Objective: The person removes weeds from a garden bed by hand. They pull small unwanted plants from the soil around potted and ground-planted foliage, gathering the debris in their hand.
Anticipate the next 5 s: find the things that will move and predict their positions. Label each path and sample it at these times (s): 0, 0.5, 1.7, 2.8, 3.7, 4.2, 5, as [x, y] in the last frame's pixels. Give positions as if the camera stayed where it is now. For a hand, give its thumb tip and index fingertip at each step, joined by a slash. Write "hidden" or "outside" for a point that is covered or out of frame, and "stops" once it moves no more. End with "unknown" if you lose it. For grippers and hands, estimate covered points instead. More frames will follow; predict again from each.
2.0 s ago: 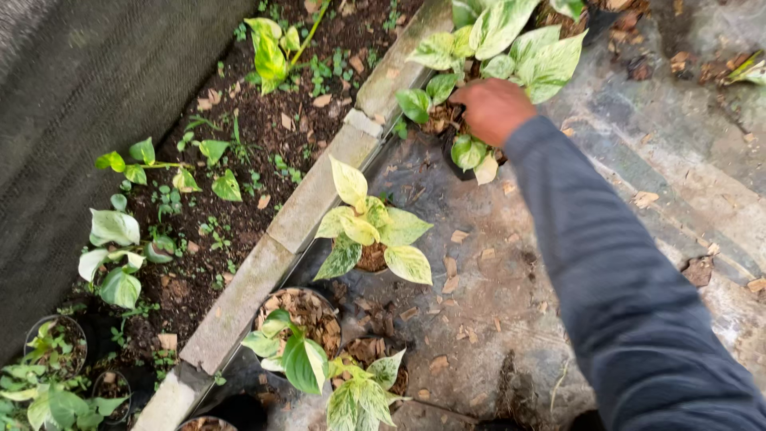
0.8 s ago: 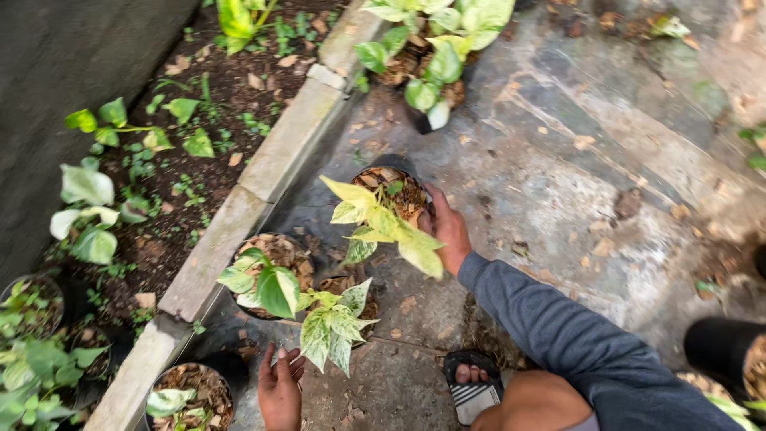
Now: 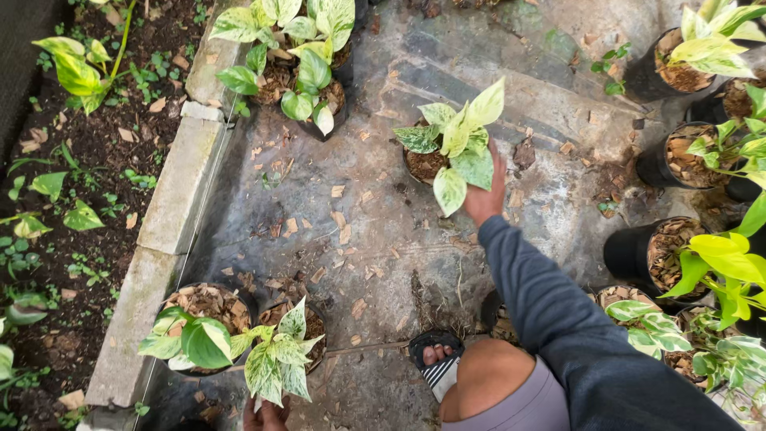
potted pothos with pale yellow leaves: [440, 148] [621, 154] stops
potted pothos with speckled leaves: [286, 342] [286, 342] [286, 342] [566, 182] hidden hidden [617, 197]
potted pothos with broad green and white leaf: [203, 329] [203, 329] [170, 341] [310, 283] [390, 242] [442, 210] [554, 141]
black pot with small marbled pothos: outside outside outside outside outside outside [274, 325]
left hand: [262, 390]/[247, 387] [282, 389]/[267, 390] [194, 387]/[195, 378] [301, 319]/[310, 312] [357, 306]/[338, 289] outside [294, 365]/[286, 353]
right hand: [458, 168]/[485, 147] [503, 151]/[503, 143] [476, 143]/[473, 138] [554, 209]/[543, 201] [433, 228]/[424, 224] [445, 215]/[438, 208] [384, 268]/[370, 259]

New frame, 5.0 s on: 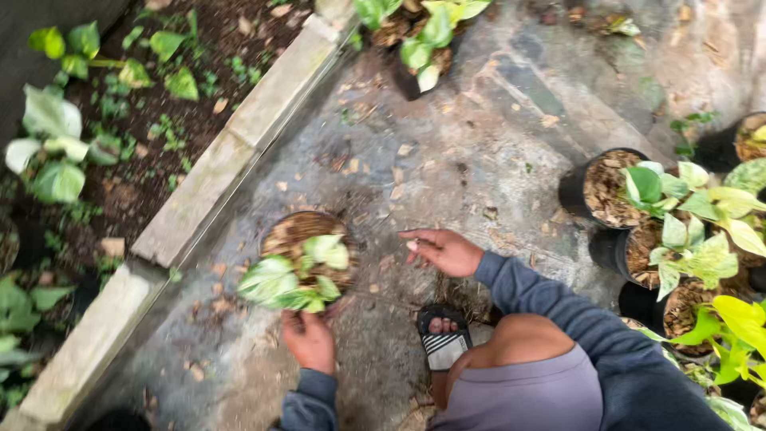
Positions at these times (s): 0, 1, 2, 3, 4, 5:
black pot with small marbled pothos: [306, 261] [512, 186] [528, 175] [473, 182] hidden hidden
thin wooden stick: hidden [315, 299] [314, 276] [197, 221] stops
left hand: [305, 306]/[300, 294] [340, 320]/[339, 292] [296, 299]/[301, 279] [183, 257]/[176, 228] [229, 261]/[199, 223] [291, 138]/[255, 127]
right hand: [418, 248]/[405, 238] [535, 199]/[514, 199] [546, 187]/[531, 183] [447, 146]/[448, 148] [294, 93]/[296, 84] [240, 93]/[239, 91]

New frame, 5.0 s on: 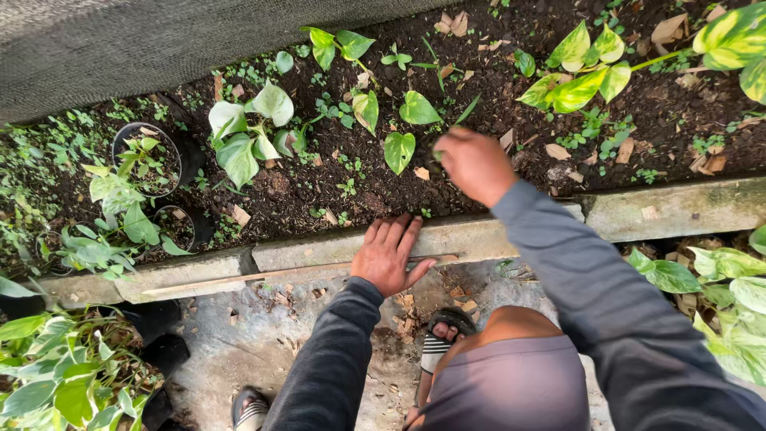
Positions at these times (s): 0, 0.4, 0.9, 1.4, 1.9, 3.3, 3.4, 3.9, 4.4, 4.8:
bunch of pulled weeds: [440, 153] [428, 179] [466, 143] [438, 68] [449, 44] [577, 122] [555, 137] [510, 141] [520, 129] [719, 148]
right hand: [439, 161]/[441, 157] [433, 189]/[434, 186] [457, 155]/[461, 144] [438, 114]/[442, 90] [435, 56]/[446, 49] [566, 138]/[593, 120] [550, 144]/[557, 139] [520, 144]/[526, 134] [514, 150]/[510, 127] [628, 172]/[686, 143]

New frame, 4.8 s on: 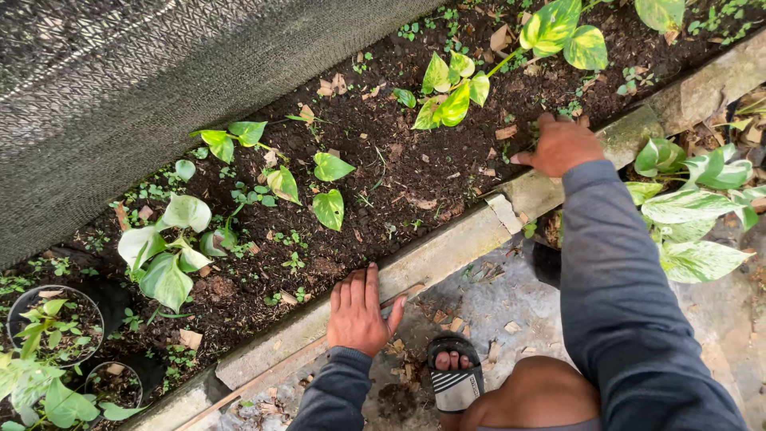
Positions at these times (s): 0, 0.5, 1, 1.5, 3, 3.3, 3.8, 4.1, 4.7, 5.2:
bunch of pulled weeds: [563, 116] [453, 174] [582, 79] [611, 60] [511, 69] [482, 28] [443, 11] [417, 26] outside [444, 2]
right hand: [513, 155]/[541, 120] [447, 203]/[444, 167] [557, 113]/[565, 83] [600, 83]/[634, 43] [502, 72]/[508, 63] [478, 39]/[479, 20] [437, 26]/outside [405, 43]/[417, 30] [470, 8]/outside [438, 13]/outside

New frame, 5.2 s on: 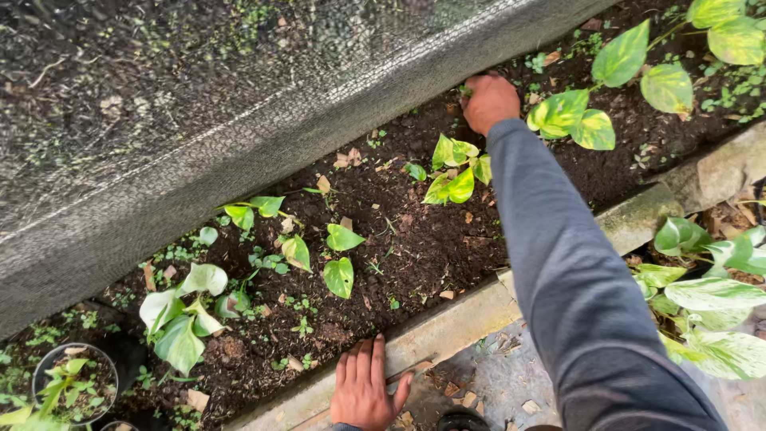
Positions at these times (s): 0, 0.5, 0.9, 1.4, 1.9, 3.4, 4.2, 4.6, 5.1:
bunch of pulled weeds: [467, 91] [374, 149] [367, 177] [399, 188] [372, 187] [385, 273] [432, 249] [427, 253] [456, 258]
right hand: [460, 100]/[468, 86] [377, 172]/[378, 153] [370, 179]/[371, 168] [398, 193]/[392, 183] [374, 204]/[370, 180] [404, 300]/[393, 287] [439, 263]/[426, 247] [429, 263]/[420, 252] [463, 271]/[457, 246]

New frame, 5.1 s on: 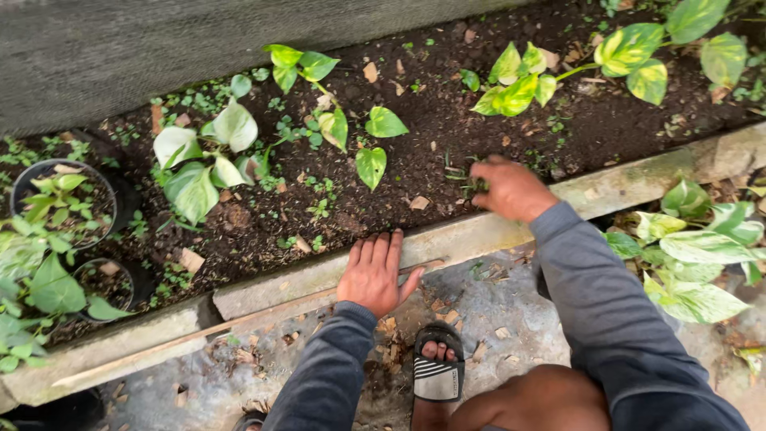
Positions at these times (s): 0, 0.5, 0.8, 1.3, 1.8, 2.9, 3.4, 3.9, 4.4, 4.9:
thin wooden stick: [253, 317] [253, 317] [253, 317] [253, 317] [253, 317] [253, 317] [238, 368] outside stops
bunch of pulled weeds: [474, 184] [557, 113] [525, 157] [514, 127] [540, 130] [520, 145] [540, 135] [507, 137] [494, 147] [481, 182]
left hand: [420, 266]/[393, 227] [421, 264]/[393, 225] [421, 264]/[395, 226] [423, 265]/[396, 225] [423, 265]/[397, 225] [418, 273]/[400, 226] [397, 298]/[385, 249] [338, 301]/[300, 249] [335, 295]/[297, 246] [332, 295]/[294, 245]
right hand: [478, 198]/[478, 172] [547, 124]/[551, 117] [521, 167]/[527, 147] [516, 133]/[521, 120] [538, 142]/[542, 132] [519, 160]/[517, 146] [536, 144]/[537, 134] [502, 139]/[502, 131] [495, 156]/[496, 144] [532, 184]/[527, 171]

